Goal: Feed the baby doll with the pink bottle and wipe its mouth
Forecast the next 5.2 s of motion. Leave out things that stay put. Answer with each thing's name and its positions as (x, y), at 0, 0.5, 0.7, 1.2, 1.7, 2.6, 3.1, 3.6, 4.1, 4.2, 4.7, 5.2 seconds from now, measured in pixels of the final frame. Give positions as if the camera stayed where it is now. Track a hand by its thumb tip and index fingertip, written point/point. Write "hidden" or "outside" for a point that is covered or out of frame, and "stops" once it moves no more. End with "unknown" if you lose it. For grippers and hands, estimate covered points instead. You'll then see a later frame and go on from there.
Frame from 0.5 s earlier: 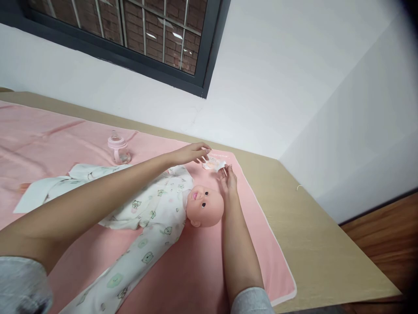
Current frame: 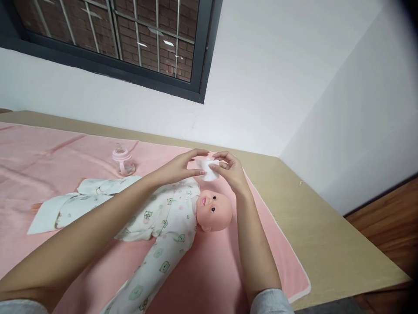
white wipe: (209, 169) (189, 179) (187, 181) (185, 182) (189, 198) (195, 201) (197, 197) (200, 191) (203, 189) (203, 189) (205, 196) (204, 192)
left hand: (207, 172)/(211, 154) (191, 186)/(191, 182) (191, 189)/(189, 187) (193, 181)/(193, 182) (197, 196)/(181, 195) (195, 201)/(189, 202) (195, 196)/(194, 200) (196, 192)/(202, 197) (193, 192)/(206, 195) (194, 191)/(206, 195) (197, 197)/(207, 203) (196, 194)/(206, 201)
right hand: (211, 165)/(214, 158) (196, 172)/(197, 160) (193, 172)/(195, 158) (191, 173)/(195, 154) (214, 168)/(215, 163) (215, 182)/(214, 181) stops

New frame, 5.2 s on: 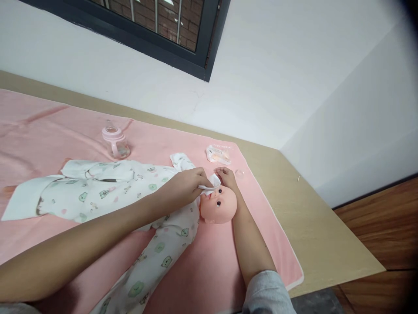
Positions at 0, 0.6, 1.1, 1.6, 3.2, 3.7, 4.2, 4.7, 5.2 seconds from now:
white wipe: (211, 184) (204, 187) (207, 192) (207, 188) (209, 180) (212, 188) (211, 182) (189, 157) (186, 162)
left hand: (201, 186)/(212, 193) (198, 191)/(200, 196) (201, 195)/(196, 199) (201, 193)/(201, 196) (198, 183)/(210, 187) (198, 189)/(212, 196) (199, 185)/(211, 190) (183, 160)/(189, 159) (182, 164)/(184, 168)
right hand: (217, 171)/(216, 170) (217, 171)/(216, 170) (217, 171)/(216, 170) (217, 171)/(216, 170) (218, 172)/(215, 171) (217, 171)/(215, 171) (217, 171)/(215, 171) (211, 164)/(205, 165) (203, 170)/(191, 169)

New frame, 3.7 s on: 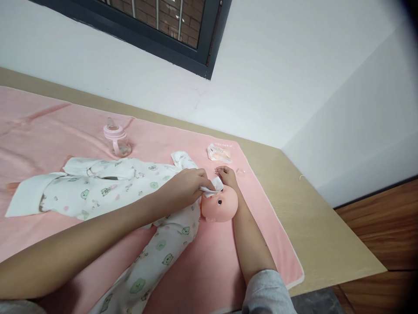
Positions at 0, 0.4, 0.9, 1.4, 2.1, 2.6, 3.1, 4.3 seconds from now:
white wipe: (213, 187) (212, 180) (190, 156) (187, 161) (226, 168) (218, 150) stops
pink baby bottle: (118, 139) (118, 139) (118, 139) (118, 139) (118, 139) (118, 139) (115, 139) (142, 125)
left hand: (199, 187)/(213, 194) (200, 183)/(212, 189) (184, 158)/(190, 157) (183, 162)/(185, 167) (104, 112)/(103, 106) (99, 136)/(95, 114) (117, 143)/(118, 131) (144, 132)/(144, 114)
right hand: (218, 170)/(216, 169) (218, 170)/(216, 169) (212, 163)/(206, 163) (204, 168)/(192, 168) (232, 165)/(227, 162) (221, 152)/(222, 146) (241, 161)/(238, 158) (239, 164)/(248, 161)

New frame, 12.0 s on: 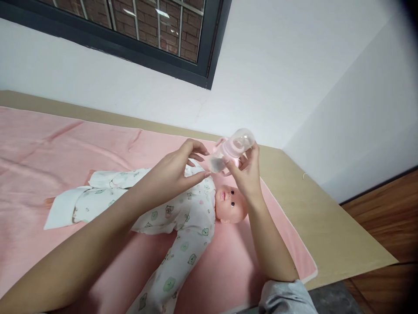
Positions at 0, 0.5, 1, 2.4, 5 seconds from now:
baby doll in white printed onesie: (168, 211) (168, 211) (168, 211) (168, 211) (188, 226)
pink baby bottle: (226, 154) (202, 165) (198, 162) hidden (142, 155)
clear bottle cap: (243, 140) (220, 155) (235, 153) (244, 176) (249, 176)
left hand: (210, 171)/(208, 155) (206, 180)/(206, 145) (196, 174)/(204, 155) unknown
right hand: (227, 159)/(251, 134) (200, 177)/(220, 141) (227, 163)/(249, 134) (244, 172)/(250, 169) (181, 181)/(197, 181)

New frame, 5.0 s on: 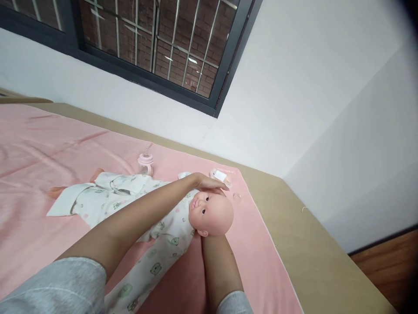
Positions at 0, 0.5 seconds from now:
right hand: (173, 191)/(188, 194) (186, 193)/(185, 195)

